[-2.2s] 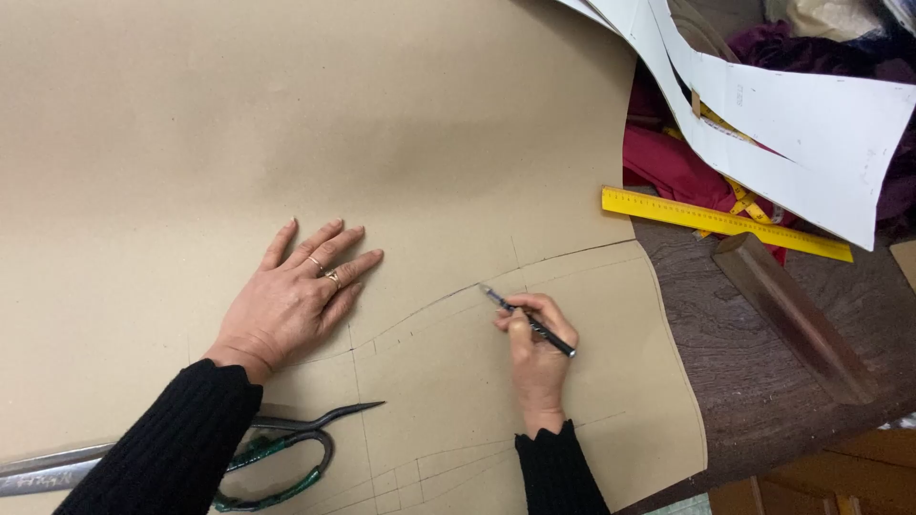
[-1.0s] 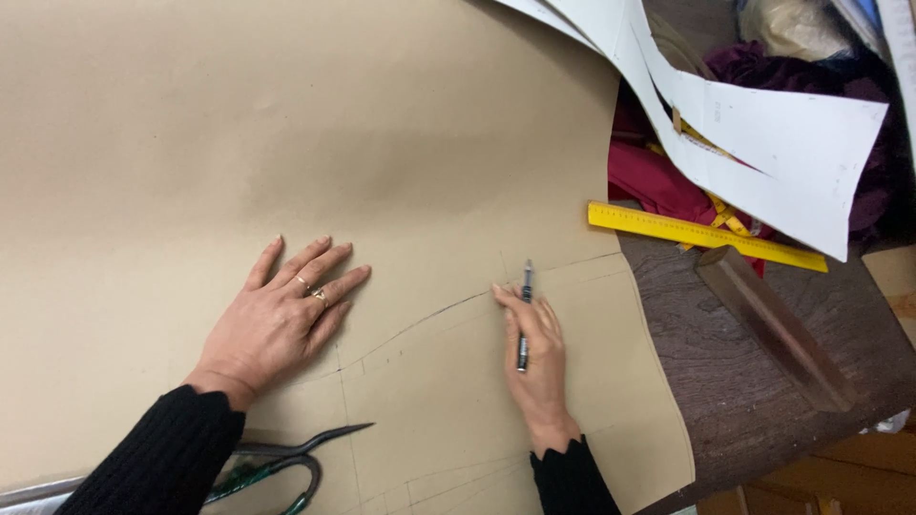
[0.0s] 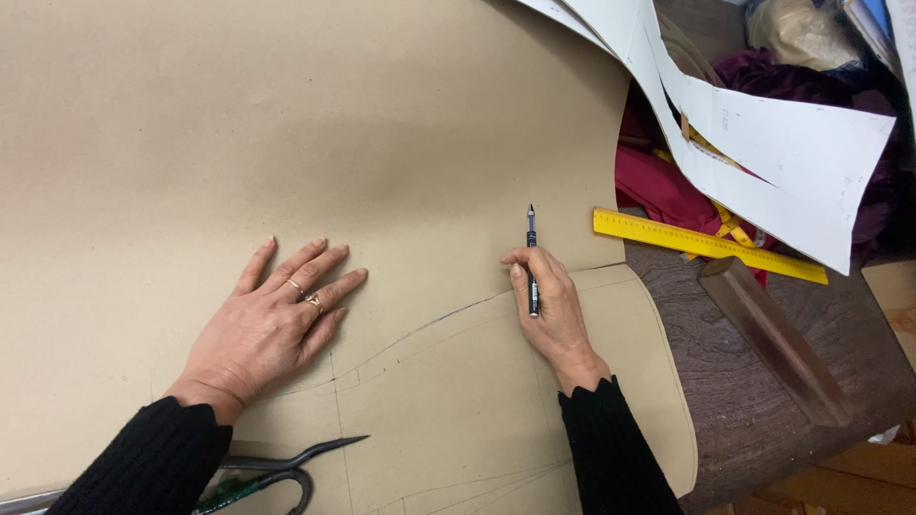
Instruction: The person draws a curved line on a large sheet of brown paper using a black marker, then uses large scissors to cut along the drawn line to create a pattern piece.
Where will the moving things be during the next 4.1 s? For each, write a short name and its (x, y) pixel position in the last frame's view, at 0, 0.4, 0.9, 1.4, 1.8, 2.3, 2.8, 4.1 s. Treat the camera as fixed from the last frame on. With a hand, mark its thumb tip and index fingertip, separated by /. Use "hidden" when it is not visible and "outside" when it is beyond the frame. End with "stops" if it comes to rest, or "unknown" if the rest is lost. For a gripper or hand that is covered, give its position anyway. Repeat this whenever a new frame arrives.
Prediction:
black marker pen: (532, 262) (487, 331) (507, 358) (457, 388) (443, 394) (436, 399) (444, 395) (488, 367)
right hand: (514, 269)/(504, 264) (481, 324)/(454, 308) (493, 347)/(487, 338) (445, 382)/(429, 373) (430, 388)/(415, 382) (421, 394)/(405, 388) (431, 388)/(416, 382) (478, 365)/(463, 355)

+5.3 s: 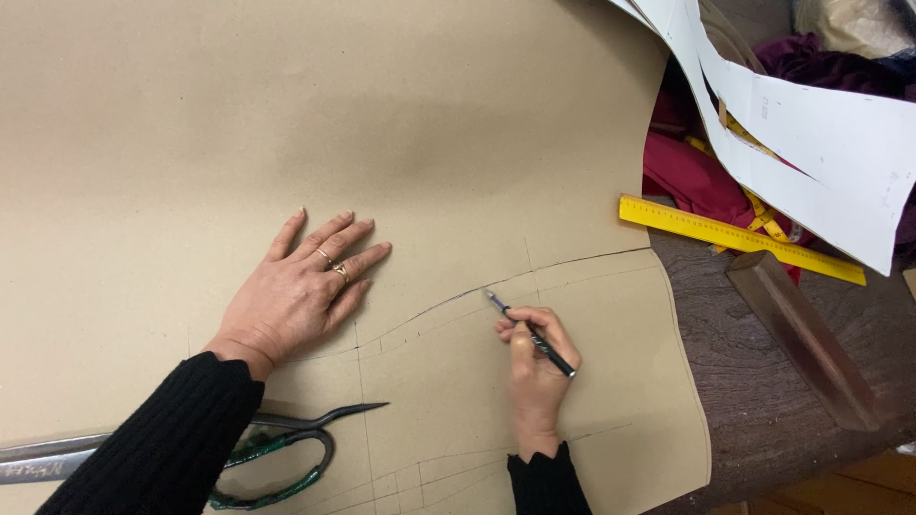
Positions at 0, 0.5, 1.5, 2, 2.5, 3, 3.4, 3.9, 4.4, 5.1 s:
black marker pen: (532, 335) (545, 330) (551, 328) (502, 344) (476, 357) (496, 328) (480, 320) (480, 320) (580, 308) (606, 313)
left hand: (366, 286)/(389, 245) (366, 284)/(388, 247) (367, 286)/(388, 245) (366, 284)/(389, 245) (368, 284)/(388, 245) (368, 283)/(387, 246) (370, 280)/(386, 246) (396, 437)/(409, 405) (434, 411)/(417, 374) (481, 352)/(435, 328)
right hand: (520, 325)/(507, 319) (538, 323)/(524, 315) (542, 321)/(530, 311) (492, 340)/(478, 336) (466, 354)/(450, 354) (482, 330)/(472, 303) (462, 323)/(451, 303) (460, 326)/(448, 309) (561, 330)/(546, 314) (591, 338)/(577, 326)

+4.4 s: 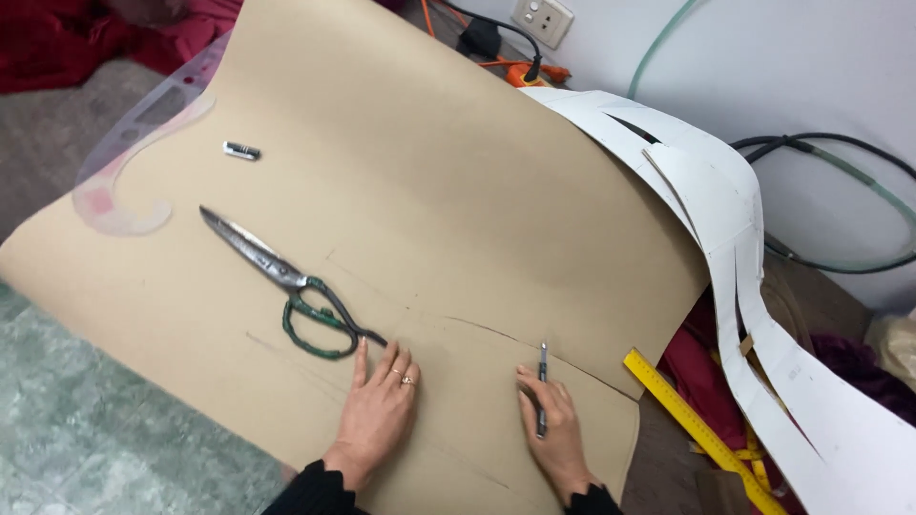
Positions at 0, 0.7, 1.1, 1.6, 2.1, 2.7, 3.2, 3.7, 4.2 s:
black marker pen: (542, 391) (560, 413) (560, 406) (557, 335) (448, 272) (436, 268) stops
left hand: (406, 393)/(413, 364) (460, 379)/(444, 342) (465, 373)/(442, 341) (464, 370)/(447, 337) (462, 371)/(451, 336) stops
right hand: (521, 398)/(518, 378) (539, 424)/(534, 407) (541, 423)/(534, 408) (545, 339)/(531, 321) (442, 280)/(433, 284) stops

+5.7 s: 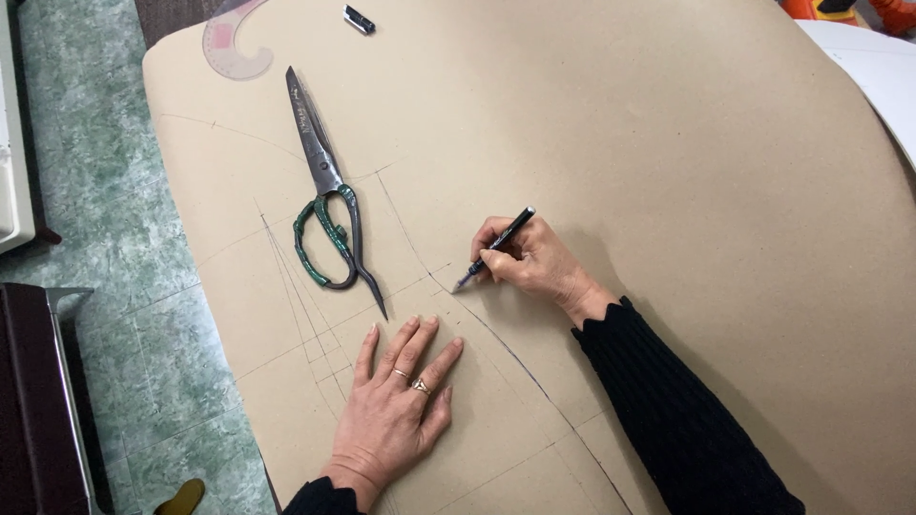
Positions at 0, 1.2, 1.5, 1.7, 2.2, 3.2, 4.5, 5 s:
black marker pen: (494, 250) (514, 264) (507, 258) (510, 260) (511, 260) (528, 275) (548, 290) (556, 296)
right hand: (485, 254)/(476, 263) (507, 269)/(498, 279) (498, 264)/(486, 269) (503, 267)/(491, 274) (500, 266)/(492, 272) (517, 279)/(509, 286) (534, 297)/(526, 302) (539, 301)/(534, 308)

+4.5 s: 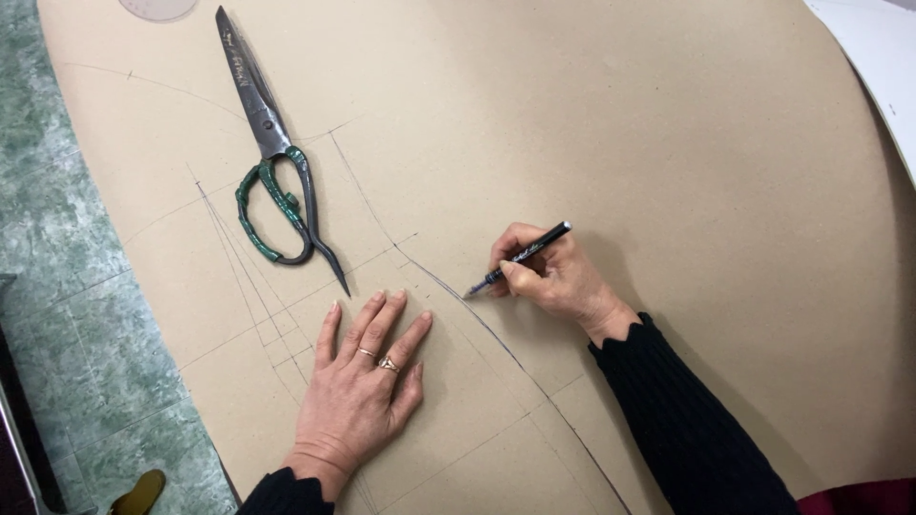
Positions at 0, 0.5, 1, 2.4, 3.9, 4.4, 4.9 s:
black marker pen: (518, 259) (527, 265) (545, 285) (564, 302) (573, 318) (576, 317) (581, 326)
right hand: (504, 267)/(495, 272) (509, 271)/(504, 279) (534, 292)/(525, 300) (548, 308)/(541, 315) (557, 324)/(552, 333) (553, 322)/(544, 327) (564, 337)/(551, 340)

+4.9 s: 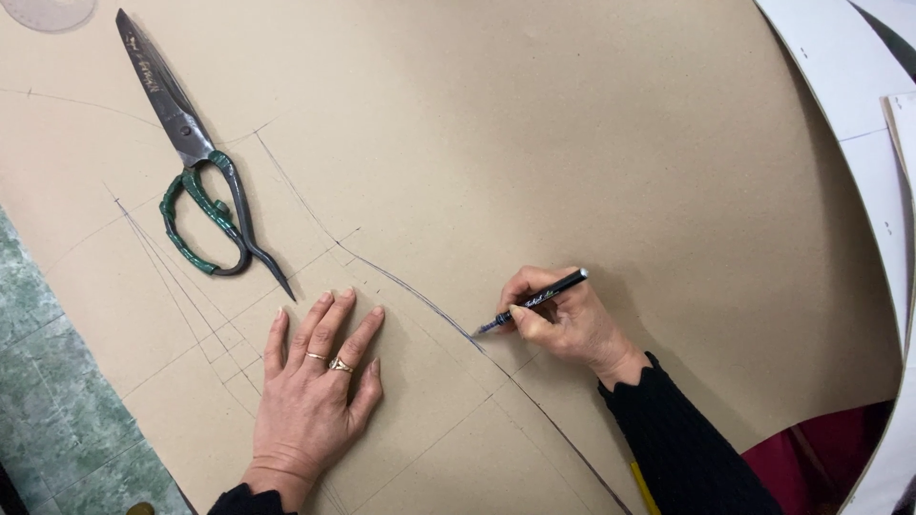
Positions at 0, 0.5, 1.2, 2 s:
black marker pen: (531, 302) (536, 307) (549, 372) (551, 382)
right hand: (516, 315)/(504, 319) (519, 315)/(514, 324) (519, 381)/(525, 385) (496, 404)/(522, 395)

